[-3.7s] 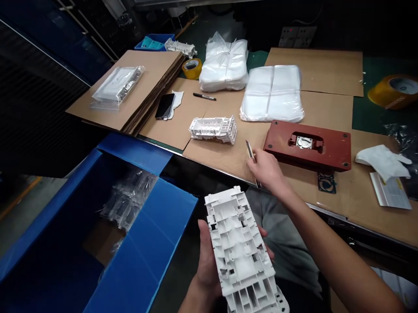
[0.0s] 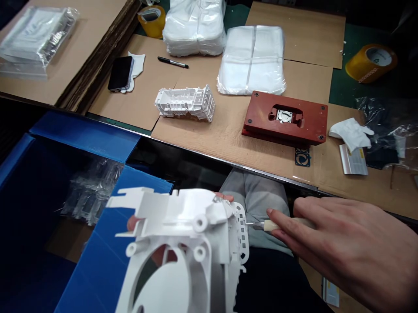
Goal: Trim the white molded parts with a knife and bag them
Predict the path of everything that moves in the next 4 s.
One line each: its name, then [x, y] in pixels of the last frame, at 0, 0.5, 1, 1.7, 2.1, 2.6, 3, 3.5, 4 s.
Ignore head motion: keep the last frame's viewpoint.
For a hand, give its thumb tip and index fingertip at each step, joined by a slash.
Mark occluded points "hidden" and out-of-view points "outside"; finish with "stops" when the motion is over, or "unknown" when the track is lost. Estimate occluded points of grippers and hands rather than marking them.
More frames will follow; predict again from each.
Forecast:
white molded plastic housing: hidden hidden hidden [223, 204] [237, 211] [239, 213] [237, 213] [230, 200] [185, 198]
cream-handled trimming knife: [271, 226] [271, 223] [277, 196] [287, 196] [266, 204] [261, 205] [261, 202] [267, 195] [279, 200]
right hand: [287, 231]/[276, 225] [304, 233]/[274, 217] [292, 206]/[281, 198] [279, 203]/[269, 188] [260, 283]/[232, 254] [259, 286]/[230, 253] [260, 282]/[235, 251] [240, 204]/[236, 193] [268, 200]/[265, 180]

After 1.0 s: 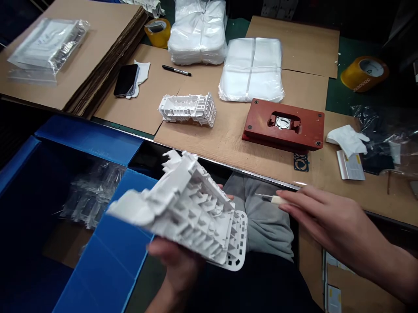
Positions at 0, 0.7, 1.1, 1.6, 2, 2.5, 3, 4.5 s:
white molded plastic housing: hidden [224, 208] [238, 215] [239, 217] [238, 216] [231, 204] [188, 201] [178, 206]
cream-handled trimming knife: [277, 200] [286, 200] [266, 207] [261, 208] [261, 206] [267, 199] [279, 204] [262, 223]
right hand: [291, 209]/[280, 202] [279, 207]/[269, 192] [260, 284]/[233, 256] [259, 288]/[231, 256] [260, 284]/[236, 253] [241, 208]/[237, 197] [268, 204]/[265, 184] [244, 241]/[248, 210]

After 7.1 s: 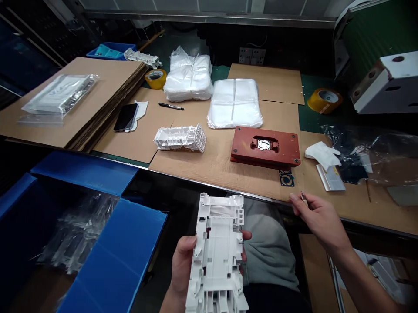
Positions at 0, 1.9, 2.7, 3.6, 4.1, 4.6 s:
white molded plastic housing: [219, 254] [257, 239] [244, 263] [246, 263] [246, 276] [243, 294]
cream-handled trimming knife: [304, 201] [358, 294] [284, 244] [282, 258] [272, 263] [271, 300]
metal plate with yellow strips: hidden [330, 263] [262, 250] [246, 248] [246, 258] [242, 289]
left hand: [198, 237]/[247, 232] [256, 235]/[249, 223] [238, 244]/[238, 226] [240, 249]/[241, 228] [246, 265]/[245, 239] [254, 304]/[230, 252]
right hand: [290, 195]/[296, 212] [346, 272]/[321, 251] [265, 248]/[262, 226] [254, 255]/[254, 236] [253, 266]/[243, 246] [249, 306]/[243, 274]

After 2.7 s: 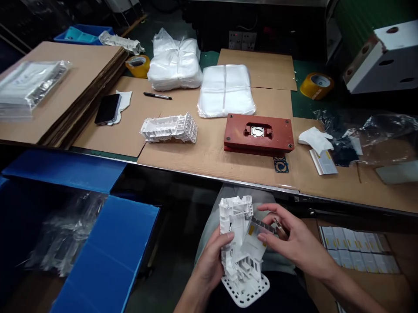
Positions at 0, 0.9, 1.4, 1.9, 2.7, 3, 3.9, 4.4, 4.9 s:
white molded plastic housing: [240, 250] [242, 251] [242, 262] [240, 280] [235, 264] [233, 244] [223, 231] [220, 236] [220, 235]
cream-handled trimming knife: [278, 229] [277, 242] [267, 248] [267, 282] [265, 273] [315, 159] [309, 228] [270, 241] [266, 239]
metal plate with yellow strips: [257, 237] [241, 236] [241, 245] [239, 276] [235, 270] [230, 243] hidden hidden hidden
black square fan gasket: [281, 165] [281, 165] [281, 165] [281, 165] [281, 165] [281, 165] [267, 219] [229, 236] [228, 234]
left hand: [234, 233]/[233, 215] [235, 237]/[236, 217] [241, 252]/[240, 228] [251, 288]/[226, 242] [247, 273]/[230, 240] [243, 248]/[231, 229] [233, 233]/[221, 228] [230, 242]/[218, 232] [226, 236]/[217, 231]
right hand: [260, 234]/[256, 213] [250, 241]/[250, 224] [248, 252]/[238, 234] [246, 290]/[239, 262] [246, 267]/[240, 244] [293, 168]/[286, 163] [277, 220]/[278, 203] [240, 238]/[250, 239] [237, 236]/[248, 237]

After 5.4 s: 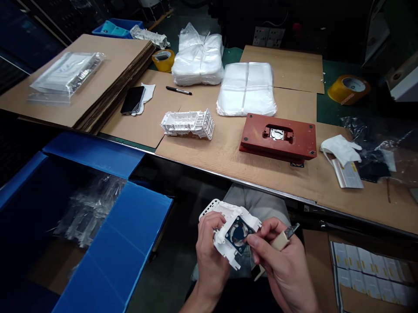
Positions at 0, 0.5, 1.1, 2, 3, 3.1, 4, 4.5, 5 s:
white molded plastic housing: [230, 232] [229, 232] [225, 229] [222, 223] [314, 103] [313, 101] [302, 81] [205, 180] [202, 209]
cream-handled trimming knife: [279, 243] [279, 242] [269, 242] [287, 250] outside outside hidden hidden hidden
metal plate with yellow strips: hidden hidden hidden hidden [310, 106] [308, 106] [238, 153] [207, 173] hidden
black square fan gasket: [240, 234] [238, 233] [230, 231] [226, 222] hidden hidden hidden [188, 166] [203, 203]
left hand: [236, 232]/[227, 229] [236, 232]/[227, 229] [228, 231]/[221, 222] [227, 227]/[218, 219] unknown
right hand: [250, 237]/[260, 241] [247, 235]/[259, 239] [244, 228]/[244, 242] [259, 234]/[251, 221] [370, 83]/[366, 58] [365, 85]/[358, 52] [333, 79]/[327, 20] [241, 97]/[245, 103] [233, 105]/[238, 107]

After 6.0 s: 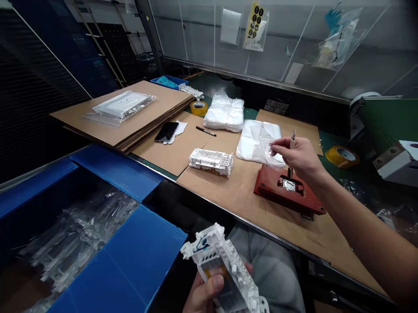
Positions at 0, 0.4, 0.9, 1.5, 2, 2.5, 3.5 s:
white molded plastic housing: [236, 277] [239, 289] [227, 291] [237, 309] [235, 292] [251, 276] [244, 274]
cream-handled trimming knife: [291, 155] [275, 260] [314, 270] [316, 301] outside [295, 297] [280, 287]
clear plastic bag: [271, 153] [260, 207] [303, 262] [279, 257] [250, 256] [239, 259] [244, 269]
right hand: [269, 146]/[271, 147] [250, 246]/[255, 259] [286, 258]/[287, 258] [293, 293]/[287, 301] outside/[239, 293] [264, 302]/[260, 293] [253, 284]/[247, 276]

